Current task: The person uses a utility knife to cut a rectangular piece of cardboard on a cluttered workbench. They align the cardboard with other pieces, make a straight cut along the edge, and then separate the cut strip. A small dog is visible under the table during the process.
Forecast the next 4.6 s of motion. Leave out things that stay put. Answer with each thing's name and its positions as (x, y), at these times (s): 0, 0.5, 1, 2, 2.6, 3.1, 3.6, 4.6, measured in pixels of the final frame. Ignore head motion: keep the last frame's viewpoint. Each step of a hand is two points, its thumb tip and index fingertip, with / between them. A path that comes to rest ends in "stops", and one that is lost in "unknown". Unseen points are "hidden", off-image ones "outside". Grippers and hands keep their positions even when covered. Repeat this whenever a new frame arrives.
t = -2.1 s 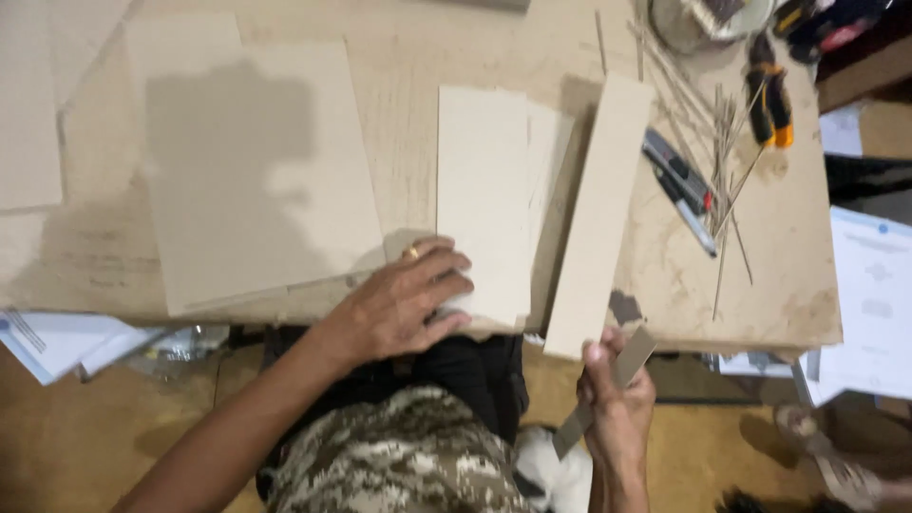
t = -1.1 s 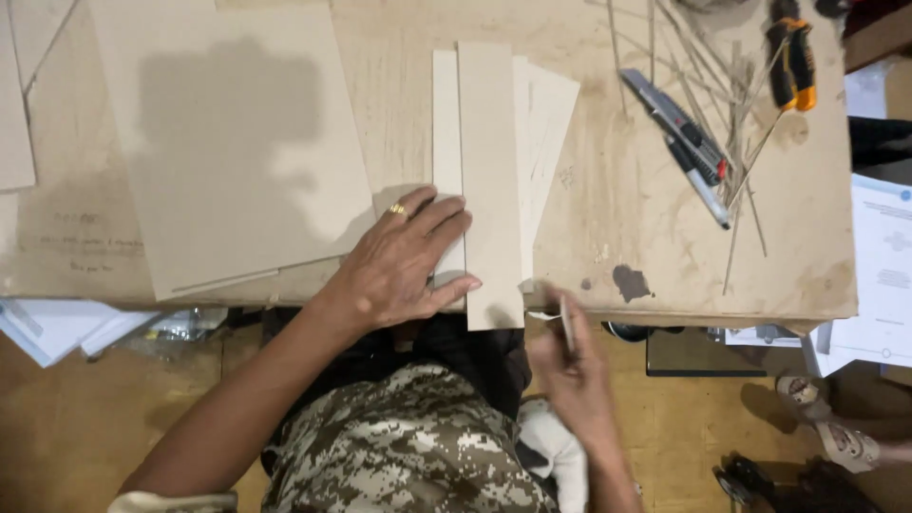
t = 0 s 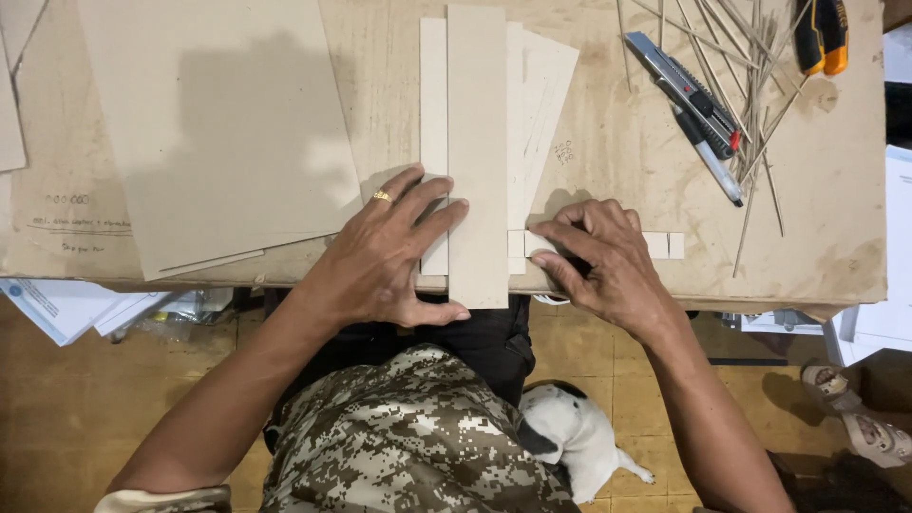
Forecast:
small cardboard strip with black marks: (596, 245) (611, 254) (626, 259) (597, 249) stops
left hand: (464, 322)/(461, 205) (456, 317)/(459, 201) (462, 323)/(461, 208) (464, 323)/(460, 202) (466, 323)/(462, 201) (465, 322)/(463, 201) (466, 322)/(465, 201) (484, 253)/(461, 211)
right hand: (535, 262)/(533, 229) (573, 253)/(566, 212) (567, 267)/(563, 228) (538, 264)/(530, 230) stops

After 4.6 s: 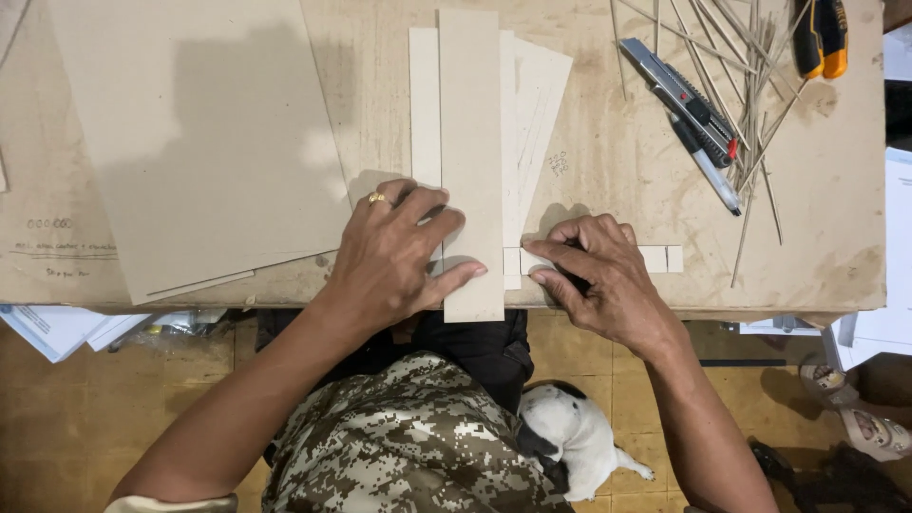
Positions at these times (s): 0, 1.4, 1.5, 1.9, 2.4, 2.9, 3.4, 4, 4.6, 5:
long wide grey cardboard strip: (472, 165) (472, 162) (471, 166) (470, 177) stops
small cardboard strip with black marks: (593, 261) (595, 260) (598, 256) (640, 75) (594, 49) stops
left hand: (477, 267)/(454, 226) (494, 257)/(487, 192) (486, 256)/(488, 187) (489, 248)/(495, 134) (492, 257)/(507, 124) (490, 279)/(506, 132) stops
right hand: (536, 277)/(524, 247) (536, 275)/(525, 252) (541, 274)/(531, 250) (579, 88)/(565, 58) (533, 74)/(522, 48) (532, 81)/(520, 45) stops

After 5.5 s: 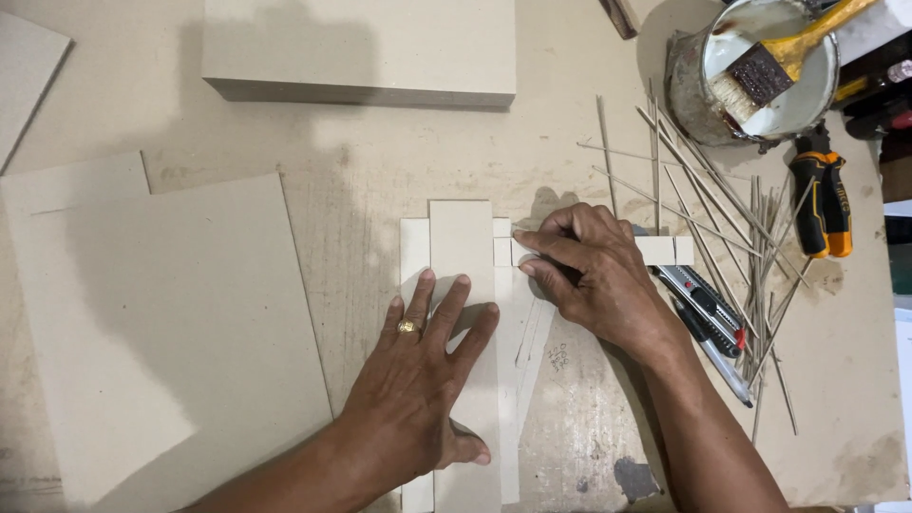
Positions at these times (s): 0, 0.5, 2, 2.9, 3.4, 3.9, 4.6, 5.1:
small cardboard strip with black marks: (593, 251) (594, 251) (607, 416) (602, 487) (604, 479) stops
right hand: (526, 272)/(515, 238) (526, 271)/(515, 242) (529, 436)/(514, 393) (534, 496)/(521, 461) stops

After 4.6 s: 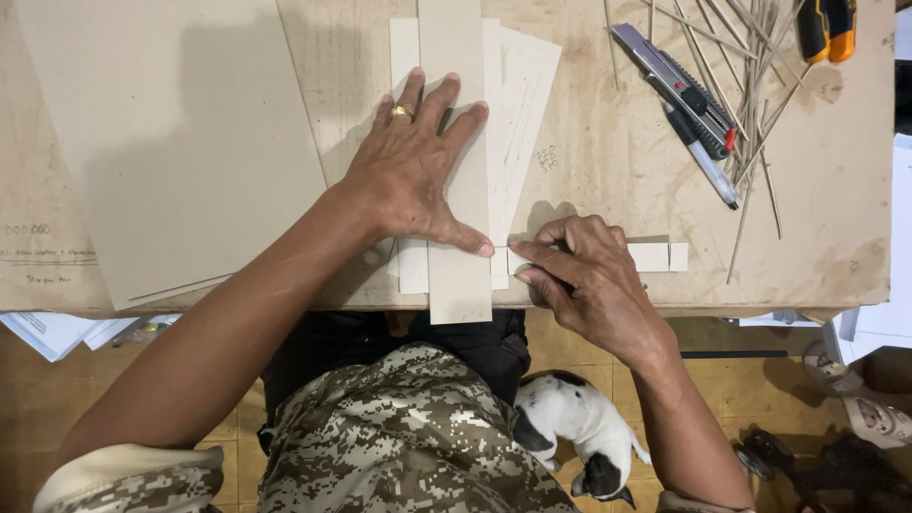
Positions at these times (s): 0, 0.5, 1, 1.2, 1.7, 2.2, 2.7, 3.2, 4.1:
long wide grey cardboard strip: (455, 160) (456, 160) (456, 160) (456, 161) (454, 159) (455, 167) (453, 170) (456, 173) (459, 185)
small cardboard strip with black marks: (590, 259) (591, 259) (590, 258) (589, 260) (586, 259) (587, 252) (608, 43) (580, 34) (578, 32)
left hand: (488, 261)/(483, 106) (489, 262)/(484, 105) (481, 272)/(485, 106) (481, 270)/(484, 107) (484, 271)/(483, 106) (483, 273)/(484, 116) (475, 251)/(466, 98) (481, 273)/(463, 74) (482, 279)/(481, 113)
right hand: (525, 279)/(513, 247) (524, 279)/(514, 247) (526, 280)/(513, 246) (525, 280)/(512, 246) (521, 281)/(512, 246) (530, 277)/(516, 246) (546, 65)/(526, 44) (516, 59)/(504, 32) (513, 62)/(502, 30)

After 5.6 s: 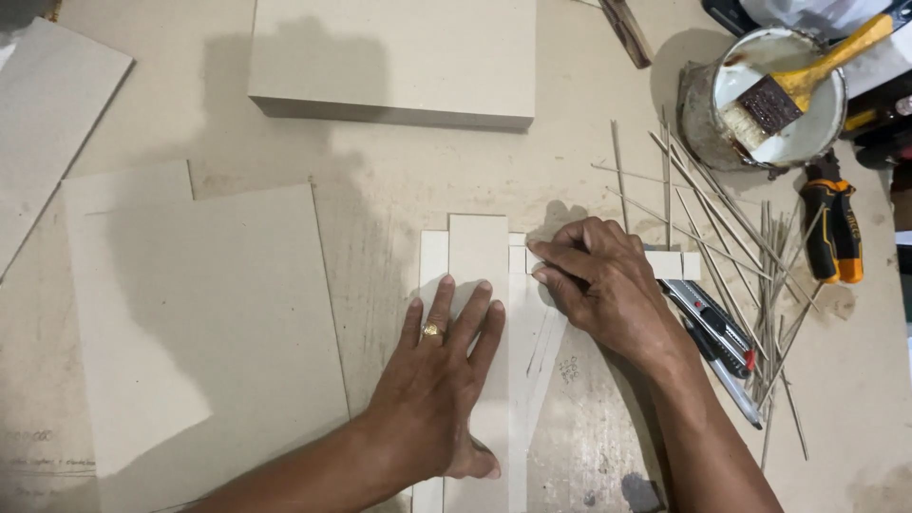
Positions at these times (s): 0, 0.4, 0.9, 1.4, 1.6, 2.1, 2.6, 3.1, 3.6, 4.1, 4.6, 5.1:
small cardboard strip with black marks: (604, 262) (602, 265) (601, 266) (601, 266) (602, 266) (631, 269) (613, 470) (598, 485) (600, 490) (605, 494) (680, 463) (692, 472)
grey utility knife with red end: (704, 322) (704, 322) (704, 322) (704, 322) (704, 322) (704, 322) (704, 322) (704, 322) (704, 322) (704, 322) (704, 322) (691, 285)
left hand: (496, 477)/(498, 308) (491, 475)/(495, 303) (491, 480)/(499, 303) (492, 480)/(500, 302) (492, 481)/(499, 303) (491, 471)/(498, 307) (488, 477)/(498, 302) (488, 481)/(498, 307) (487, 482)/(498, 309) (483, 483)/(495, 319) (476, 478)/(488, 318) (473, 481)/(490, 328)
right hand: (539, 277)/(531, 249) (538, 285)/(526, 255) (537, 286)/(525, 257) (536, 286)/(526, 257) (537, 286)/(527, 257) (565, 282)/(559, 264) (546, 500)/(536, 461) (538, 507)/(526, 471) (537, 506)/(527, 474) (543, 511)/(539, 483) (642, 452)/(651, 416) (697, 301)/(713, 261)

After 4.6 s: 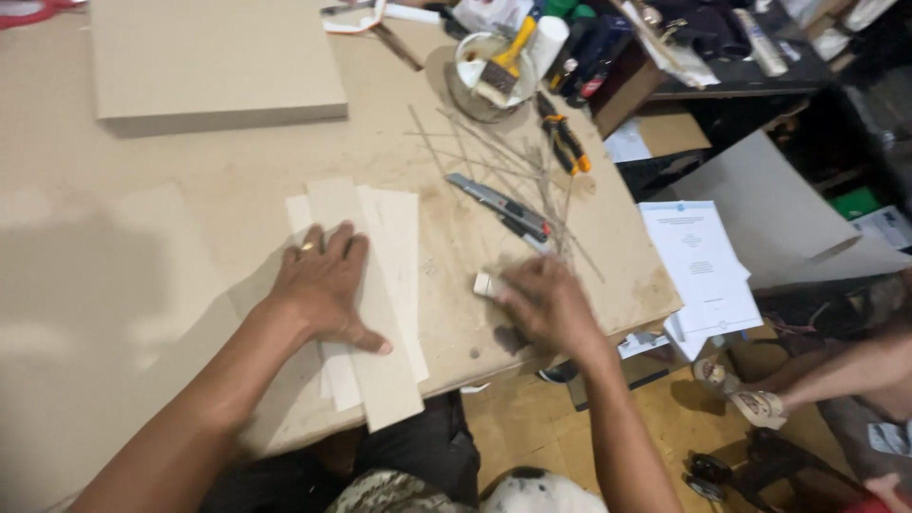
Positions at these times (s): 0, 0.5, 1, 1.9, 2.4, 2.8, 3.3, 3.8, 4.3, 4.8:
grey utility knife with red end: (502, 208) (504, 192) (465, 263) (375, 216) (372, 215) (368, 214) (393, 279) (421, 374) (450, 440) (457, 335)
left hand: (385, 356)/(361, 241) (380, 349)/(362, 241) (375, 350)/(356, 238) (390, 355)/(359, 223) (387, 352)/(362, 224) (388, 353)/(366, 234) (378, 353)/(364, 227) stops
right hand: (500, 298)/(499, 274) (515, 207)/(514, 179) (468, 278)/(475, 258) (384, 245)/(389, 203) (381, 244)/(385, 205) (378, 235)/(378, 196) (403, 306)/(403, 263) (430, 416)/(433, 359) (458, 497)/(463, 428) (467, 368)/(473, 326)

